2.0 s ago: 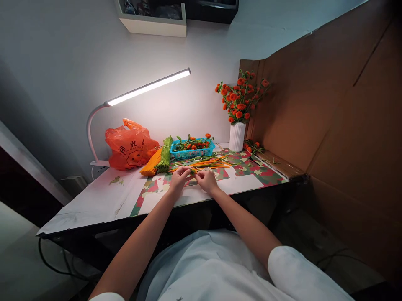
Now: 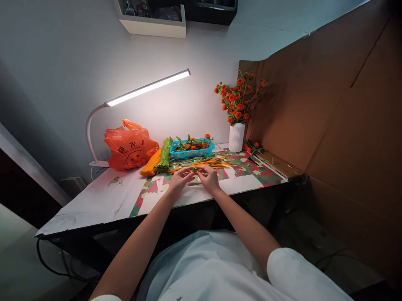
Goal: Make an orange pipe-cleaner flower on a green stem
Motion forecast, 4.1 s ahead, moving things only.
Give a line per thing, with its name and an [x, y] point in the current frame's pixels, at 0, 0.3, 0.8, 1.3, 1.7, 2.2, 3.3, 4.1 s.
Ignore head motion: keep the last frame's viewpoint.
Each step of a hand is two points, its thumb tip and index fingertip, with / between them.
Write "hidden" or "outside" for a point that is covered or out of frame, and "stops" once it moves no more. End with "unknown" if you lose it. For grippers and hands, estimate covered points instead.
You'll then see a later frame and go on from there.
left hand: [195, 173]/[194, 170] [197, 174]/[196, 170] [197, 174]/[196, 170] [187, 168]/[186, 167] [183, 167]/[182, 167] [196, 175]/[193, 170] stops
right hand: [197, 172]/[195, 168] [197, 173]/[193, 172] [196, 174]/[195, 174] [199, 171]/[199, 167] [199, 172]/[199, 168] [196, 173]/[196, 174] [197, 174]/[195, 175] [196, 176]/[197, 183]

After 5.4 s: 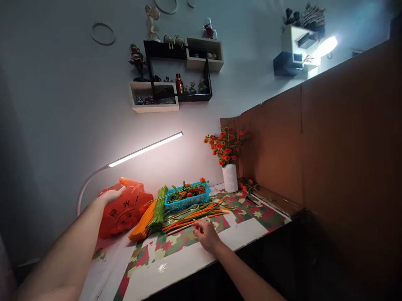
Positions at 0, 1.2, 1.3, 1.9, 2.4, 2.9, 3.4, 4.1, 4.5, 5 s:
green floral tape roll: [197, 227] [200, 214] [196, 214] [210, 212] [193, 238] stops
orange pipe cleaner: hidden hidden hidden hidden hidden hidden [190, 215] [198, 184] [180, 230] [181, 239]
orange pipe cleaner: hidden hidden hidden hidden hidden hidden [192, 217] [201, 189] [178, 239] [197, 190]
right hand: [194, 231]/[190, 229] [198, 215]/[198, 217] [196, 210]/[196, 212] [205, 212]/[206, 215] [196, 220]/[201, 226] [197, 218]/[194, 215] [203, 210]/[198, 210] [195, 182]/[191, 187] [188, 209]/[188, 211] [194, 191]/[195, 194]

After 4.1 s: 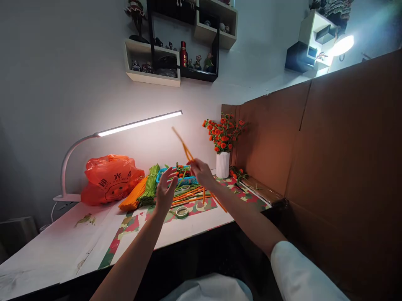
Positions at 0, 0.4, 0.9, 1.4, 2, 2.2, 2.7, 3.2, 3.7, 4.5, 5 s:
orange pipe cleaner: [193, 164] [172, 203] [172, 211] [139, 194] [145, 222] [141, 224] [143, 222] [141, 223] [141, 222] [141, 218] [145, 218]
orange pipe cleaner: [196, 169] [169, 210] [192, 169] [199, 163] [218, 207] stops
left hand: [175, 176]/[174, 170] [178, 173]/[178, 181] [188, 180]/[186, 190] [166, 178]/[167, 177] [179, 195]/[180, 195] [178, 196]/[180, 195] [181, 197]/[181, 198] [182, 199]/[182, 201] [182, 200]/[181, 203] [181, 202]/[181, 203] [185, 201]/[184, 203]
right hand: [190, 161]/[186, 166] [181, 185]/[181, 188] [189, 170]/[189, 173] [198, 166]/[193, 165] [184, 197]/[180, 199] [184, 197]/[181, 200] [184, 197]/[183, 202] unknown

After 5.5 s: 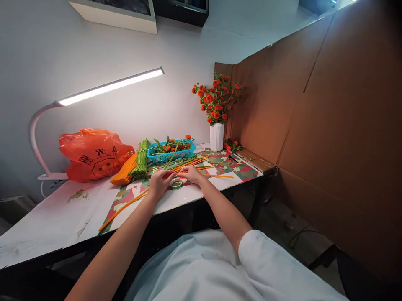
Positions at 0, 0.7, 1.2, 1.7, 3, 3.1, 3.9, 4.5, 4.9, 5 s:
orange pipe cleaner: [136, 199] [134, 199] [134, 199] [136, 198] [139, 197] [140, 196] [146, 194] [136, 194] [131, 190] [131, 185]

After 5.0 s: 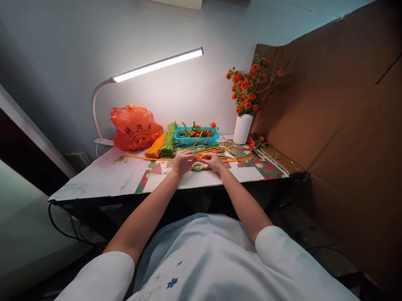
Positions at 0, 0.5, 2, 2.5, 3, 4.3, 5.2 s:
orange pipe cleaner: [160, 159] [160, 168] [165, 169] [165, 170] [160, 164] [168, 159] [168, 160]

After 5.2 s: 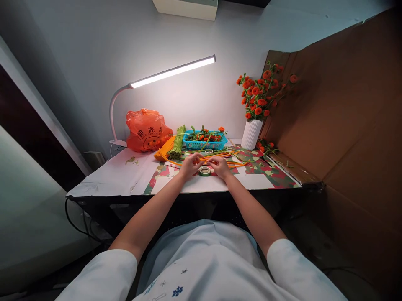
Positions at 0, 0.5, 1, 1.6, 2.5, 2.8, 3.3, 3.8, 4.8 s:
orange pipe cleaner: [177, 162] [177, 160] [180, 161] [178, 161] [180, 158] [180, 159] [221, 144] [150, 146] [172, 165]
right hand: [206, 161]/[206, 164] [205, 160]/[208, 163] [206, 160]/[209, 164] [208, 161]/[207, 164] [206, 161]/[206, 163] [206, 161]/[206, 164] [208, 152]/[207, 157] [207, 159]/[210, 164] [204, 167]/[208, 171]

